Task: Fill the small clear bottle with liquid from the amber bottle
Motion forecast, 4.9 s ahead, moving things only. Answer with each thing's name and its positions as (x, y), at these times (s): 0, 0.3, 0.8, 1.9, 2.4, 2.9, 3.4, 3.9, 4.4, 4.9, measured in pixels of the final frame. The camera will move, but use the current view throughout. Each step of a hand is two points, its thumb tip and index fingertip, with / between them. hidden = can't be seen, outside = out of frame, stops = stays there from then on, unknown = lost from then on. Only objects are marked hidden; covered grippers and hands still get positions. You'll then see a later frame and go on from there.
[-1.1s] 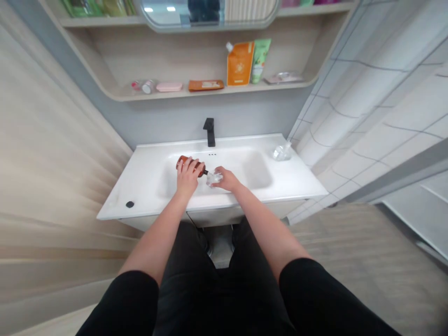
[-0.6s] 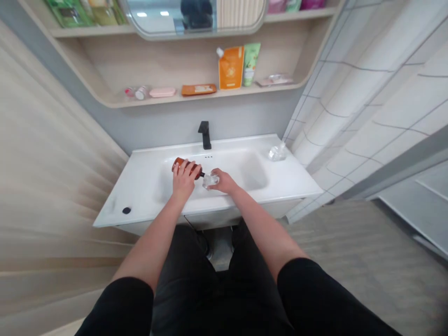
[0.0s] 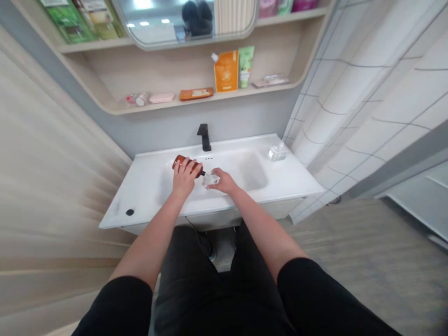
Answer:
amber bottle: (188, 166) (188, 164) (190, 161) (196, 151) (199, 149) (192, 154) (186, 183) (188, 185) (187, 184) (201, 184)
small clear square bottle: (210, 180) (210, 179) (210, 178) (213, 174) (213, 174) (212, 173) (213, 174) (266, 167) (290, 174) (286, 174)
left hand: (192, 174)/(202, 165) (192, 173)/(202, 164) (194, 170)/(205, 162) (202, 164)/(213, 159) (206, 164)/(216, 160) (200, 165)/(210, 157) (193, 185)/(182, 175) (194, 188)/(185, 176) (193, 188)/(184, 177) (206, 189)/(192, 176)
right hand: (207, 188)/(211, 174) (207, 187)/(211, 173) (207, 186)/(212, 171) (208, 181)/(214, 167) (208, 180)/(214, 167) (208, 181)/(214, 167) (209, 182)/(216, 169) (257, 171)/(273, 165) (280, 173)/(299, 170) (231, 198)/(235, 179)

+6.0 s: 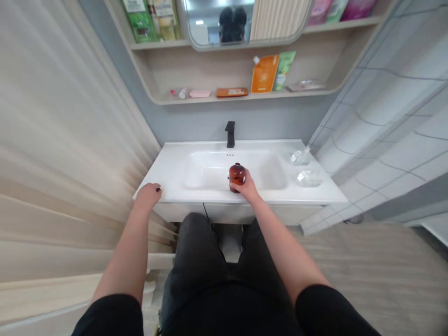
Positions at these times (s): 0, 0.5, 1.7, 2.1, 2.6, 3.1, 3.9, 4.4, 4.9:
amber bottle: (237, 177) (229, 196) (244, 225) (338, 192) (337, 183) stops
small clear square bottle: (309, 178) (309, 178) (309, 178) (309, 178) (309, 178) (309, 178) (285, 168) (226, 190) (220, 202)
black bottle cap: (158, 189) (216, 191) (232, 225) (356, 183) (350, 172) stops
left hand: (163, 190)/(161, 188) (222, 191)/(216, 191) (235, 225)/(237, 222) (217, 194)/(217, 189) (213, 188)/(210, 190) (214, 188)/(210, 190) (214, 188)/(211, 188) (232, 203)/(228, 180) (214, 218)/(211, 184)
right hand: (229, 184)/(238, 169) (225, 207)/(228, 183) (241, 239)/(239, 210) (318, 194)/(342, 183) (322, 184)/(343, 178) (318, 170)/(331, 157) (284, 176)/(282, 156) (230, 201)/(215, 169) (215, 215)/(222, 189)

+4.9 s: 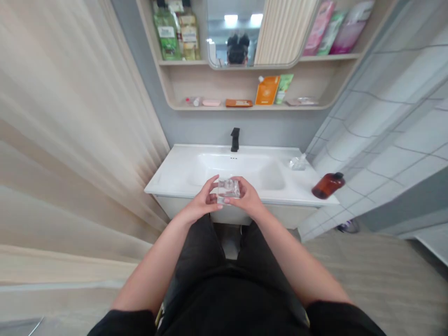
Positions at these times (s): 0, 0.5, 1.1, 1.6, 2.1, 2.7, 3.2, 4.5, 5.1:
small clear square bottle: (227, 190) (250, 196) (245, 206) (241, 210) (243, 213) (246, 212) (248, 214) (250, 215) (252, 212)
white pump top: hidden hidden (228, 188) (244, 202) (243, 204) (250, 206) stops
left hand: (222, 203)/(219, 177) (161, 181)/(156, 181) (228, 193)/(226, 186) (239, 204)/(247, 205) (244, 206)/(240, 206) (240, 207)/(254, 207) (242, 211)/(262, 204) (250, 211)/(257, 201) (249, 209)/(253, 201)
right hand: (224, 201)/(229, 182) (245, 204)/(252, 189) (239, 217)/(245, 198) (232, 221)/(240, 201) (233, 223)/(241, 204) (236, 223)/(244, 203) (238, 225)/(243, 203) (242, 227)/(246, 203) (244, 223)/(248, 201)

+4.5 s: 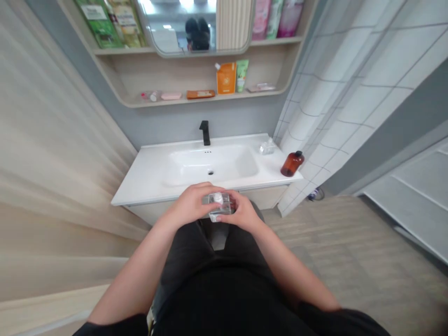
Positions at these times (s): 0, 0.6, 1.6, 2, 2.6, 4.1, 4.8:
amber bottle: (292, 163) (292, 163) (292, 163) (292, 163) (292, 163) (235, 168) (214, 175)
small clear square bottle: (221, 206) (223, 202) (264, 152) (268, 150) (267, 154) stops
black bottle cap: (299, 154) (299, 154) (299, 154) (299, 154) (299, 154) (236, 158) (205, 170)
white pump top: (218, 198) (220, 196) (268, 142) (270, 142) (270, 145) stops
left hand: (220, 202)/(226, 191) (221, 200)/(224, 192) (203, 181)/(200, 180) (203, 181)/(200, 183) (200, 179)/(199, 183) (200, 180)/(199, 181) (208, 170)/(204, 174)
right hand: (215, 220)/(218, 195) (218, 215)/(221, 193) (258, 157)/(270, 153) (263, 155)/(279, 151) (266, 184)/(267, 188) (231, 175)/(238, 159) (216, 187)/(208, 168)

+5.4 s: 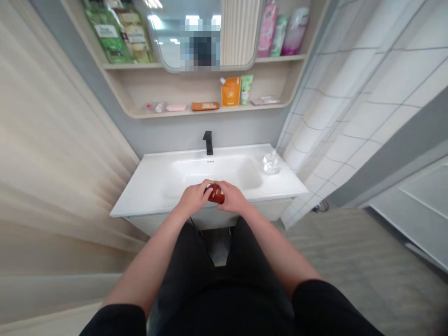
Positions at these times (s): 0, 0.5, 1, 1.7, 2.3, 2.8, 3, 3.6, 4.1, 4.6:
amber bottle: (216, 193) (219, 192) (284, 175) stops
small clear square bottle: (271, 167) (271, 167) (271, 167) (271, 167) (271, 167) (263, 164) (242, 174) (211, 200) (222, 216) (218, 221)
black bottle cap: (208, 189) (194, 184) (142, 189) stops
white pump top: (274, 159) (274, 159) (274, 159) (274, 159) (261, 161) (249, 163) (243, 164) (209, 190) (222, 207) (214, 211)
left hand: (210, 188)/(212, 183) (194, 183)/(199, 185) (149, 190)/(143, 190) (148, 192)/(144, 187) (148, 190)/(142, 187) (147, 187)/(140, 186) (174, 186)/(166, 178) (216, 207)/(206, 187) (220, 216)/(214, 188) (224, 214)/(222, 206)
right hand: (218, 205)/(210, 185) (221, 203)/(217, 183) (274, 177)/(289, 170) (289, 165)/(306, 156) unknown

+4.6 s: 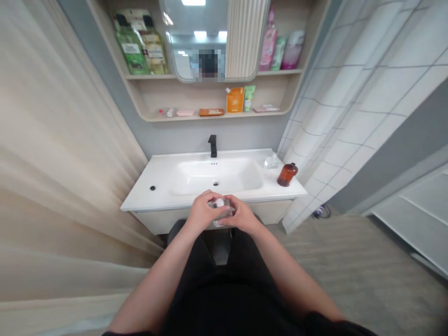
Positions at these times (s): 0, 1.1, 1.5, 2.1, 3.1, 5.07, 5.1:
small clear square bottle: (221, 214) (222, 214) (222, 213) (224, 215) (223, 213) (228, 203) (228, 203)
white pump top: (219, 203) (222, 205) (221, 206) (218, 199) (212, 202) (135, 198) (134, 199)
left hand: (228, 207)/(225, 200) (228, 215)/(226, 195) (227, 213)/(223, 195) (222, 203)/(222, 194) (217, 204)/(217, 200) (143, 197)/(134, 196) (143, 197)/(134, 196)
right hand: (217, 224)/(219, 201) (219, 227)/(220, 202) (219, 229)/(220, 203) (219, 227)/(222, 204) (218, 225)/(220, 204) (223, 212)/(227, 196) (223, 211)/(227, 196)

